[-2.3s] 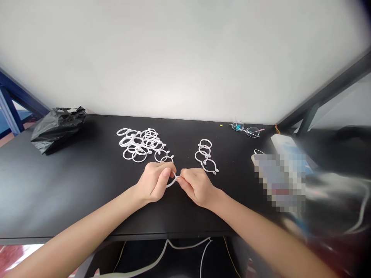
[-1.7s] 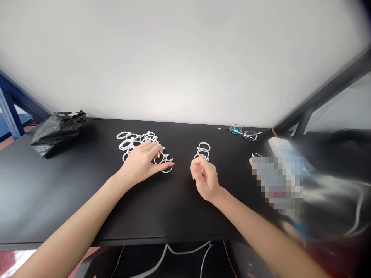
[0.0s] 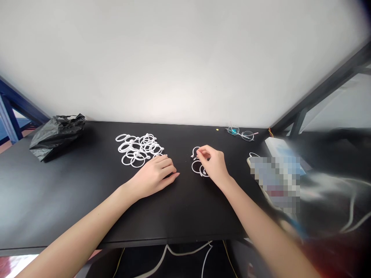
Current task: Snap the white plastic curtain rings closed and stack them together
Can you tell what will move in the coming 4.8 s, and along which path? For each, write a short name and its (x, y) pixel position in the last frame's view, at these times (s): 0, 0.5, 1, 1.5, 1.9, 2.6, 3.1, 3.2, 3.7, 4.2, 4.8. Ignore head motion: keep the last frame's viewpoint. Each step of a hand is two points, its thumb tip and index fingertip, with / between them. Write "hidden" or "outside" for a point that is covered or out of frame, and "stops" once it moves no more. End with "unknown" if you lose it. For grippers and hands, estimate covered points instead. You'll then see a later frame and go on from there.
white plastic curtain ring: (198, 151) (204, 147) (191, 157) (189, 161) (203, 163) (194, 150) (182, 168) (182, 168) (172, 167) (173, 173) (174, 174)
white plastic curtain ring: (200, 153) (200, 153) (186, 166) (185, 173) (170, 160) (191, 177) stops
left hand: (177, 172)/(174, 176) (177, 172)/(173, 176) (179, 174)/(181, 156) (185, 172)/(181, 175) (170, 156)/(168, 169) (185, 180)/(188, 172) (186, 177)/(184, 159) (186, 176)/(184, 160) (174, 157)/(178, 160) (177, 171)/(175, 177) (177, 174)/(173, 179)
right hand: (198, 152)/(197, 155) (205, 141)/(205, 142) (198, 149)/(198, 149) (195, 153)/(194, 151) (202, 145)/(200, 149) (199, 149)/(195, 140) (185, 159)/(179, 157) (184, 161)/(178, 159) (183, 165)/(180, 166) (181, 172)/(189, 184) (181, 178)/(186, 189)

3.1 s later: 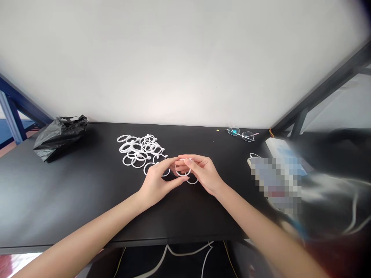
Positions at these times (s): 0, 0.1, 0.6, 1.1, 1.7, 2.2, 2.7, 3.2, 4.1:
white plastic curtain ring: (183, 168) (182, 168) (173, 167) (174, 173) (175, 174) hidden hidden hidden hidden
white plastic curtain ring: (192, 178) (192, 178) (192, 178) (192, 178) (192, 178) (192, 178) (193, 177) (182, 171) (174, 164)
left hand: (187, 177)/(184, 159) (186, 176)/(185, 160) (175, 157)/(179, 160) (177, 171)/(175, 177) (177, 174)/(173, 179) (167, 162)/(161, 153) (165, 155)/(164, 154) (185, 184)/(184, 174) (177, 169)/(178, 161)
right hand: (186, 159)/(179, 157) (185, 161)/(179, 159) (184, 165)/(180, 166) (181, 172)/(189, 184) (182, 178)/(186, 189) (190, 164)/(191, 170) (191, 171)/(190, 174) (185, 165)/(180, 165) (188, 167)/(186, 172)

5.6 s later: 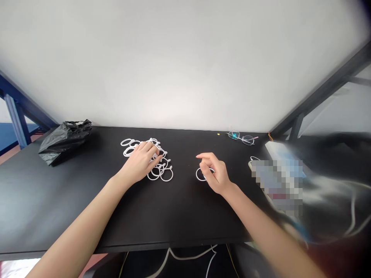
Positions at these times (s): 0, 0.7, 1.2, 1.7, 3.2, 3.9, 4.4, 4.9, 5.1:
white plastic curtain ring: (202, 175) (199, 174) (191, 171) (194, 165) (176, 172) (175, 177) hidden hidden hidden
white plastic curtain ring: hidden (208, 177) (200, 171) (200, 176) hidden (201, 176) (201, 176) (194, 169) (194, 166)
left hand: (161, 155)/(159, 157) (183, 176)/(181, 178) (181, 174)/(181, 177) (184, 178)/(187, 167) (180, 173)/(182, 168) (180, 173)/(179, 179) (170, 164)/(165, 156) (170, 162)/(168, 156) (175, 167)/(175, 161)
right hand: (201, 164)/(196, 160) (199, 168)/(201, 170) (202, 166)/(204, 170) (196, 161)/(197, 163) (186, 175)/(181, 174) (185, 179)/(189, 188) (195, 159)/(203, 168) (189, 173)/(190, 172) (189, 170)/(190, 174)

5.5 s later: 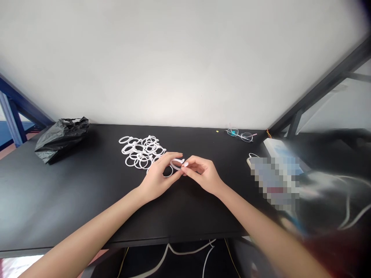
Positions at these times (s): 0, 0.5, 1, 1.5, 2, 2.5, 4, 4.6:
pile of white curtain rings: (143, 152) (143, 152) (143, 152) (143, 152) (149, 158) (142, 154) (190, 152) (187, 140)
left hand: (182, 170)/(184, 158) (183, 173)/(183, 156) (183, 173)/(182, 161) (183, 171)/(183, 158) (151, 150)/(145, 143) (143, 145)/(141, 135) (189, 129)/(190, 130) (174, 155)/(174, 149)
right hand: (183, 169)/(184, 169) (182, 171)/(184, 174) (189, 166)/(185, 166) (188, 165)/(186, 165) (197, 157)/(196, 152) (138, 171)/(149, 144) (212, 135)/(205, 141) (206, 136)/(203, 142)

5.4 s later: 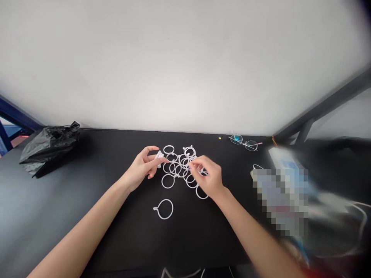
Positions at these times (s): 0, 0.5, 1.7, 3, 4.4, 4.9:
stack of white curtain rings: (159, 159) (162, 165) (157, 161) (182, 178) (174, 181) (174, 182)
white plastic curtain ring: (165, 209) (169, 198) hidden hidden hidden hidden
left hand: (166, 157)/(160, 150) (156, 148)/(169, 150) (151, 145)/(171, 153) (182, 186)/(177, 165) (172, 183)/(174, 190) (172, 185)/(177, 192)
right hand: (192, 164)/(190, 169) (172, 187)/(172, 194) (181, 171)/(182, 176) (179, 182)/(188, 177) (168, 195)/(167, 194) (170, 191)/(167, 198)

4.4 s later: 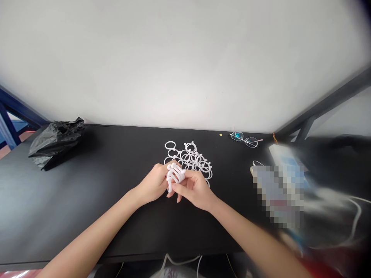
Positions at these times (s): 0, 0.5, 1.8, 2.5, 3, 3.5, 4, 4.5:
stack of white curtain rings: (176, 175) (176, 175) (176, 180) (146, 168) (130, 161) stops
right hand: (171, 186)/(170, 186) (173, 183)/(170, 190) (174, 180)/(173, 199) (193, 157)/(187, 157) (198, 153)/(196, 154) (199, 152)/(198, 153) (197, 154)/(196, 155) (186, 152)/(186, 154)

